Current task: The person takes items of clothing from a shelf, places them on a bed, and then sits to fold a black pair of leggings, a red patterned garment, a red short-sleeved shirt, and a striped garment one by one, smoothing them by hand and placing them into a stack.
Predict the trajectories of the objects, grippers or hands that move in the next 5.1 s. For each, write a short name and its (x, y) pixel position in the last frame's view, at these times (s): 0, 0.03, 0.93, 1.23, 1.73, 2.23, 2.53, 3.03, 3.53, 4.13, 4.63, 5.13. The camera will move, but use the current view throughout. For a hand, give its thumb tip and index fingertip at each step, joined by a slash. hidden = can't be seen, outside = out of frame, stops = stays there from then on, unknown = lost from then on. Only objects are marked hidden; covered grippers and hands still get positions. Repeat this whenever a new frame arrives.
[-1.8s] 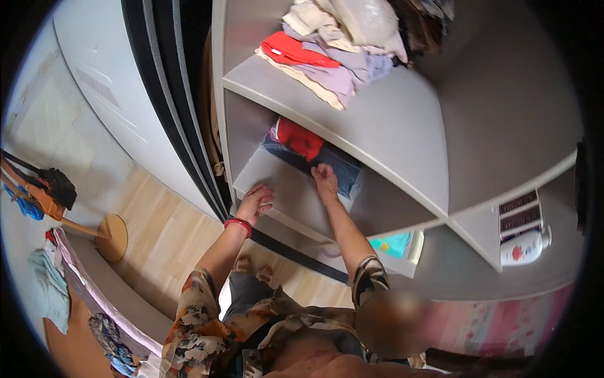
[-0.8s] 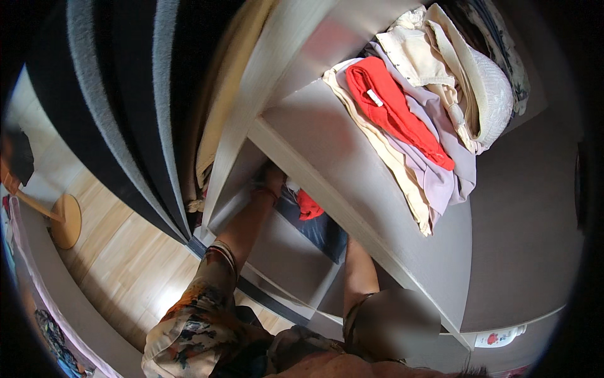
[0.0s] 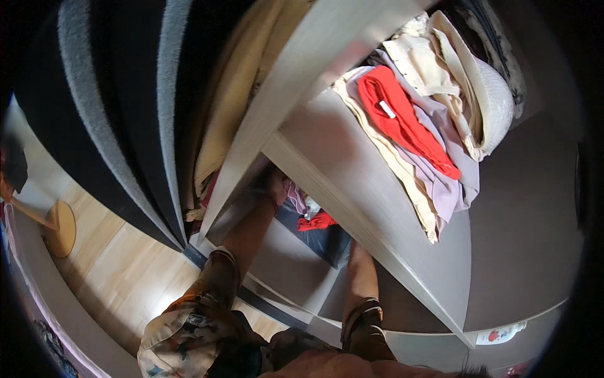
stack of folded multicolored clothes: (310, 212) (308, 210) (306, 261) (276, 302) outside outside outside outside outside outside hidden hidden
left hand: (295, 170)/(295, 167) (294, 169)/(295, 167) (276, 199)/(280, 198) (236, 268)/(242, 262) outside outside outside outside outside outside outside outside
right hand: (357, 214)/(364, 208) (357, 214)/(363, 208) (335, 254)/(340, 242) (299, 339)/(315, 321) outside outside outside outside outside outside outside outside

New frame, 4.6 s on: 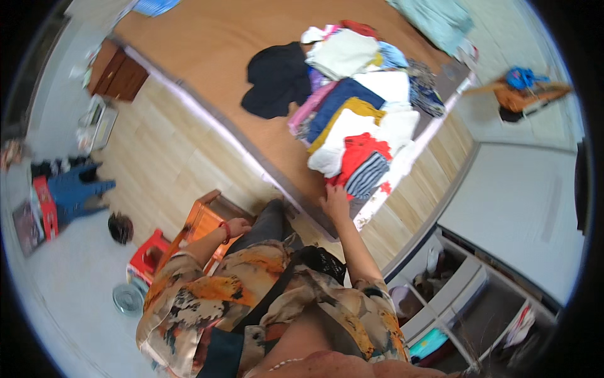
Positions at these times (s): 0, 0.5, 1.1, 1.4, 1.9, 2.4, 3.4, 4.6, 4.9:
black leggings: (277, 79) (277, 79) (277, 79) (277, 79) (277, 79) (277, 79) (280, 76) (205, 176) (189, 192)
left hand: (251, 229)/(247, 228) (249, 236)/(244, 229) (224, 192)/(222, 190) (229, 172)/(228, 170) (228, 149)/(228, 150) (213, 165)/(213, 163) (225, 199)/(226, 195) (194, 190)/(195, 180) (151, 179)/(156, 172)
right hand: (320, 199)/(326, 188) (312, 276)/(316, 277) (275, 284)/(274, 287) (270, 259)/(270, 264) (268, 232)/(268, 232) (278, 209)/(282, 205) (270, 98)/(285, 86) (217, 163)/(213, 160) (203, 204)/(204, 201)

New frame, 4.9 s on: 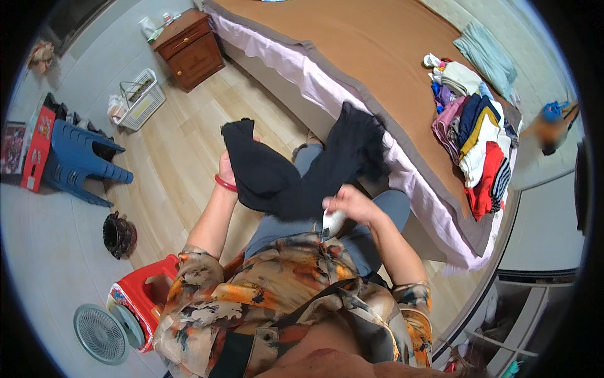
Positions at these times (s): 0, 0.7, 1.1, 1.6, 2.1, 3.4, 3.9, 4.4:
black leggings: (304, 180) (281, 190) (298, 185) (281, 195) (279, 216) (355, 108) (384, 120) (379, 119)
left hand: (235, 141)/(251, 131) (281, 182)/(286, 122) (273, 176)/(291, 157) (257, 152)/(264, 146) (263, 183)/(264, 184) outside outside outside
right hand: (324, 206)/(320, 204) (300, 165)/(293, 148) (333, 163)/(331, 138) (303, 206)/(302, 166) (281, 188)/(271, 149) (507, 56)/(505, 46) unknown

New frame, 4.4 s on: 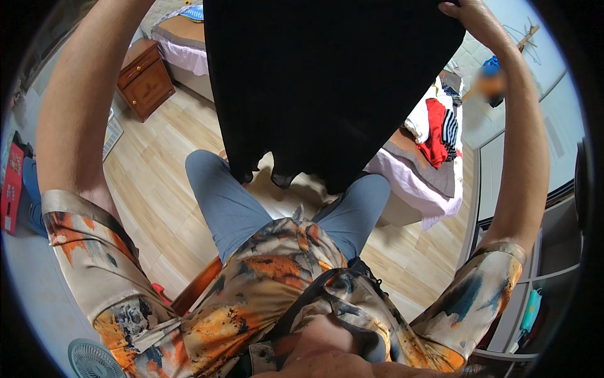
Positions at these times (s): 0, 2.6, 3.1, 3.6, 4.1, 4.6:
black leggings: (319, 85) hidden (348, 87) (396, 119) (410, 206) (415, 218)

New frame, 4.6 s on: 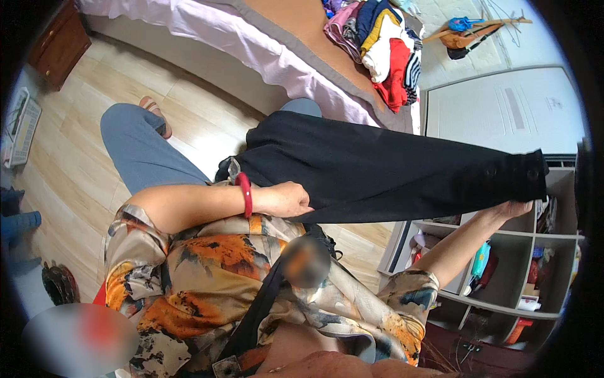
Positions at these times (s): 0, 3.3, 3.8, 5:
black leggings: (377, 175) outside (259, 150) (276, 152)
right hand: (535, 188)/(536, 168) (521, 48)/(521, 35) (430, 166)/(438, 152) (420, 197)/(421, 190)

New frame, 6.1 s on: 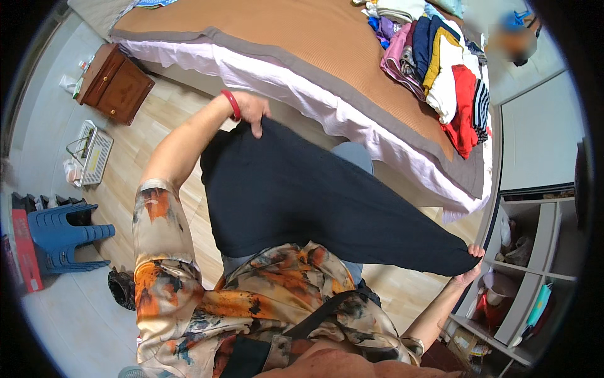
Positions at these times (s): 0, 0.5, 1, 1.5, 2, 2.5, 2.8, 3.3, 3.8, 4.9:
black leggings: (316, 198) (304, 177) (213, 270) (308, 179) (329, 200) (337, 219) (316, 217) (273, 191) (261, 188) (255, 200)
left hand: (257, 137)/(264, 130) (182, 95)/(180, 85) (40, 98)/(37, 93) (216, 78)/(219, 64) (223, 150)/(227, 144) (253, 214)/(254, 205) (275, 228)/(274, 212) (230, 181)/(246, 178) (252, 211)/(242, 186) (270, 171)/(265, 155)
right hand: (475, 261)/(480, 256) (487, 249)/(496, 248) (529, 302)/(533, 293) (499, 232)/(499, 230) (477, 248)/(480, 237) (497, 259)/(501, 243) (492, 226)/(488, 197) (290, 181)/(291, 172) (285, 241)/(275, 229) (284, 217)/(285, 217)

